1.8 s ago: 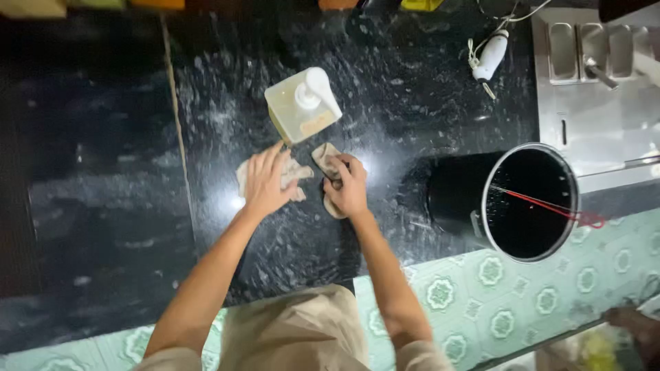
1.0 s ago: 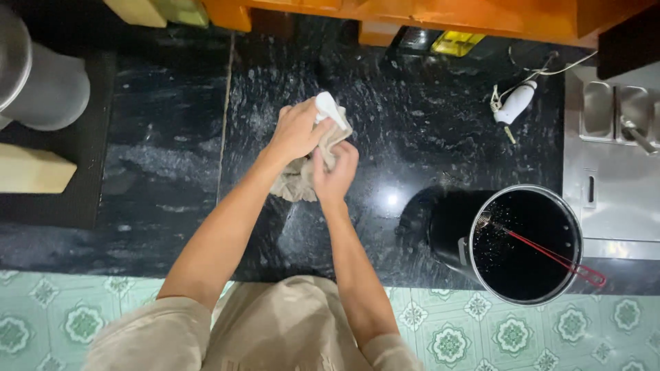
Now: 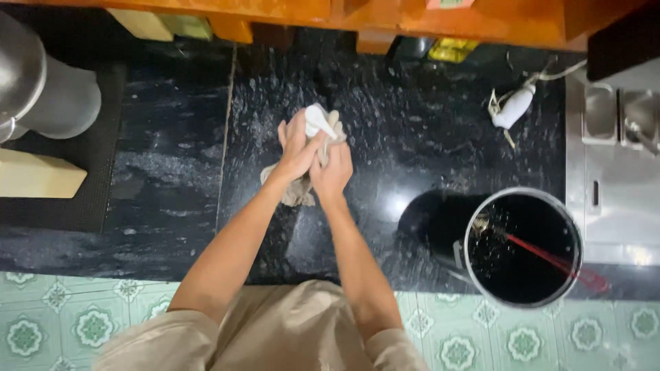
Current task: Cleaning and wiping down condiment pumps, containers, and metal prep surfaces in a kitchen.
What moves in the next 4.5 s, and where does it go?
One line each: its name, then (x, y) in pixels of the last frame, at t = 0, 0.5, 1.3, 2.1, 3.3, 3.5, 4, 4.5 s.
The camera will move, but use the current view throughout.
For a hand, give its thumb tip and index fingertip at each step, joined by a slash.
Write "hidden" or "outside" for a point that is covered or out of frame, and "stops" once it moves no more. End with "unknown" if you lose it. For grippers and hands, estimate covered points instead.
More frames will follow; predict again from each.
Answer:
clear pump bottle with yellow syrup: (320, 129) (326, 129) (331, 128) (329, 149) (340, 168) (341, 169) (332, 170) (335, 163)
beige wiping cloth: (331, 136) (301, 158) (337, 141) (345, 129) (349, 204) (342, 209) (349, 196) (355, 189)
left hand: (323, 132)/(308, 109) (330, 129)/(316, 106) (327, 122)/(315, 107) (333, 157)/(322, 128) (346, 171)/(335, 149) (347, 173)/(337, 147) (339, 177)/(328, 151) (342, 169)/(329, 143)
right hand: (317, 149)/(324, 148) (297, 172)/(307, 175) (332, 155)/(332, 150) (337, 149)/(343, 152) (361, 164)/(361, 173) (359, 174)/(360, 170) (355, 175)/(353, 160) (368, 177)/(373, 170)

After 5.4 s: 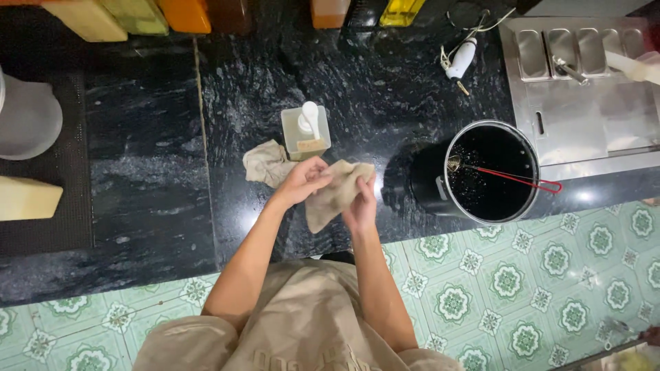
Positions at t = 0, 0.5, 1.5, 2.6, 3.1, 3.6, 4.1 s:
clear pump bottle with yellow syrup: (305, 132) (305, 132) (304, 136) (298, 146) (300, 144) (301, 143) (302, 137)
beige wiping cloth: (336, 193) (336, 189) (330, 149) (319, 158) (330, 144) (328, 152) (312, 142)
left hand: (330, 177)/(331, 170) (347, 163)/(339, 164) (308, 144)/(295, 111) (308, 150)/(280, 122) (314, 147)/(277, 126) (303, 150)/(290, 119) (297, 147)/(292, 129)
right hand: (360, 179)/(364, 164) (334, 197)/(329, 190) (338, 139)/(330, 127) (318, 139)/(307, 138) (329, 134)/(318, 119) (322, 140)/(310, 132) (289, 137)/(288, 118)

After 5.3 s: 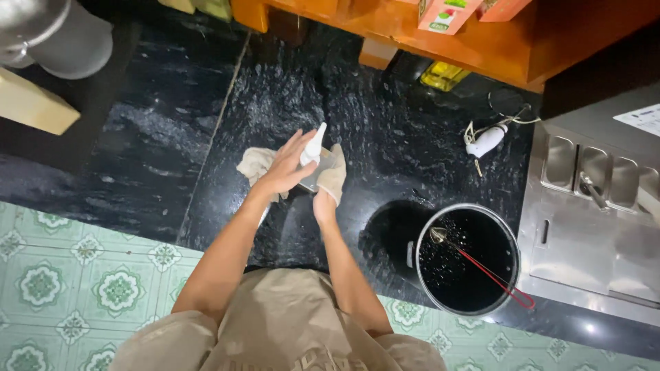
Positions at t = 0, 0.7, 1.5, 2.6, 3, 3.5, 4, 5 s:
clear pump bottle with yellow syrup: (316, 165) (319, 168) (324, 167) (330, 171) (320, 166) (327, 178) (319, 168) (320, 159)
beige wiping cloth: (333, 173) (344, 167) (337, 185) (347, 181) (361, 183) (341, 203) (351, 193) (317, 167)
left hand: (316, 169)/(315, 137) (322, 175)/(312, 142) (329, 179)/(313, 149) (342, 170)/(316, 137) (321, 156)/(307, 135) (316, 157)/(308, 142) (323, 158)/(308, 138) (313, 168)/(312, 166)
right hand: (328, 168)/(337, 151) (344, 169)/(341, 159) (338, 165)/(332, 157) (345, 182)/(349, 170) (380, 189)/(368, 173) (363, 183)/(345, 171) (352, 188)/(349, 184) (309, 161)/(318, 147)

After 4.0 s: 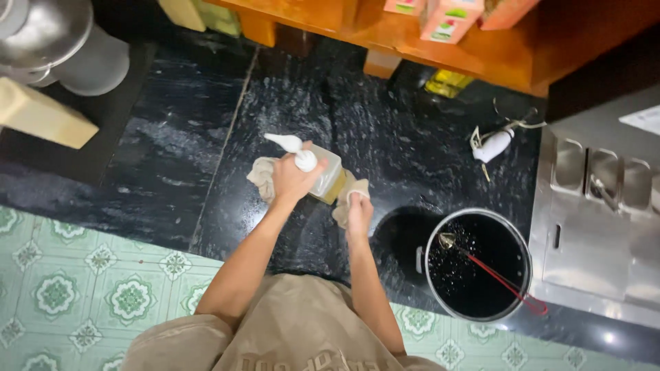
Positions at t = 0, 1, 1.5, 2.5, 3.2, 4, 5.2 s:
clear pump bottle with yellow syrup: (321, 172) (316, 163) (302, 161) (298, 133) (328, 139) (271, 95) (273, 28)
crumpled off-white cloth: (263, 177) (263, 177) (263, 177) (263, 177) (293, 169) (253, 123) (262, 63)
beige wiping cloth: (351, 198) (319, 171) (327, 166) (343, 168) (348, 160) (308, 119) (310, 64)
left hand: (325, 162)/(310, 143) (314, 173)/(313, 171) (316, 169)/(307, 156) (317, 133)/(292, 114) (305, 181)/(280, 164) (265, 130)/(256, 111) (274, 63)/(266, 47)
right hand: (352, 193)/(349, 189) (310, 165)/(320, 151) (316, 168)/(326, 150) (343, 172)/(348, 160) (354, 150)/(347, 137) (279, 127)/(295, 127) (288, 66)/(300, 62)

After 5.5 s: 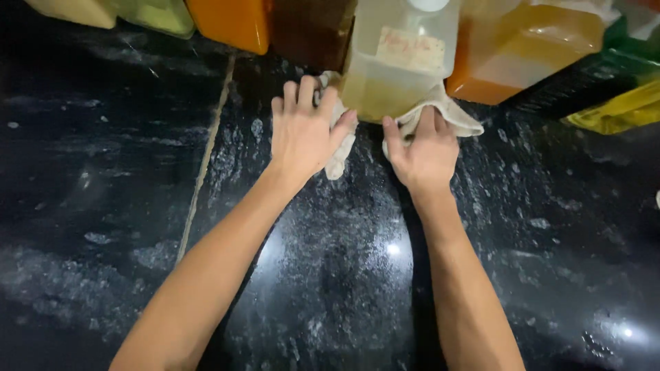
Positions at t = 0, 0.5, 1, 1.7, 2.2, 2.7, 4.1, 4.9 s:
clear pump bottle with yellow syrup: (397, 60) (404, 48) (346, 219) stops
crumpled off-white cloth: (338, 129) (344, 120) (376, 159) (454, 161) (477, 132) (483, 152) (447, 334) outside
beige wiping cloth: (443, 113) (447, 90) (426, 139) (456, 161) (459, 160) (473, 173) outside (424, 322)
plastic-covered bottle of orange syrup: (516, 52) (516, 52) (516, 52) (516, 52) (518, 93) hidden (546, 283) (484, 351)
left hand: (353, 117)/(335, 89) (350, 95)/(340, 73) (392, 167)/(391, 151) (424, 159)/(429, 130) (436, 139)/(424, 80) (452, 149)/(443, 127) (414, 309)/(408, 272) (394, 313)/(377, 221)
right hand: (387, 120)/(415, 112) (399, 95)/(423, 86) (398, 158)/(406, 156) (440, 168)/(465, 164) (449, 160)/(463, 129) (467, 173)/(474, 146) outside (407, 323)/(462, 297)

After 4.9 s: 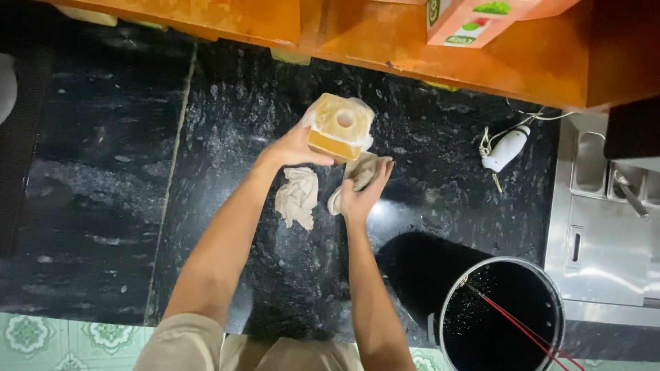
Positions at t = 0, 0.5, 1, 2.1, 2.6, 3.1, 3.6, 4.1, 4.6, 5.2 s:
beige wiping cloth: (356, 177) (334, 222) (309, 259) (308, 248) (295, 237) (293, 252) (297, 242) (298, 243) (309, 249) (311, 241)
plastic-covered bottle of orange syrup: (339, 128) (323, 192) (290, 247) (279, 233) (259, 246) (255, 242) (258, 235) (250, 254) (259, 264) (267, 271)
left hand: (330, 162)/(323, 97) (322, 217)/(307, 163) (294, 253)/(279, 202) (299, 243)/(257, 194) (263, 249)/(254, 182) (276, 259)/(227, 199) (268, 241)/(235, 194) (263, 249)/(247, 195) (259, 268)/(269, 201) (298, 243)/(254, 201)
right hand: (344, 178)/(384, 161) (356, 195)/(357, 181) (331, 238)/(328, 213) (313, 195)/(305, 186) (307, 208)/(303, 186) (306, 197)/(295, 183) (300, 190)/(290, 182) (291, 192)/(277, 179) (289, 186)/(272, 184) (321, 232)/(326, 212)

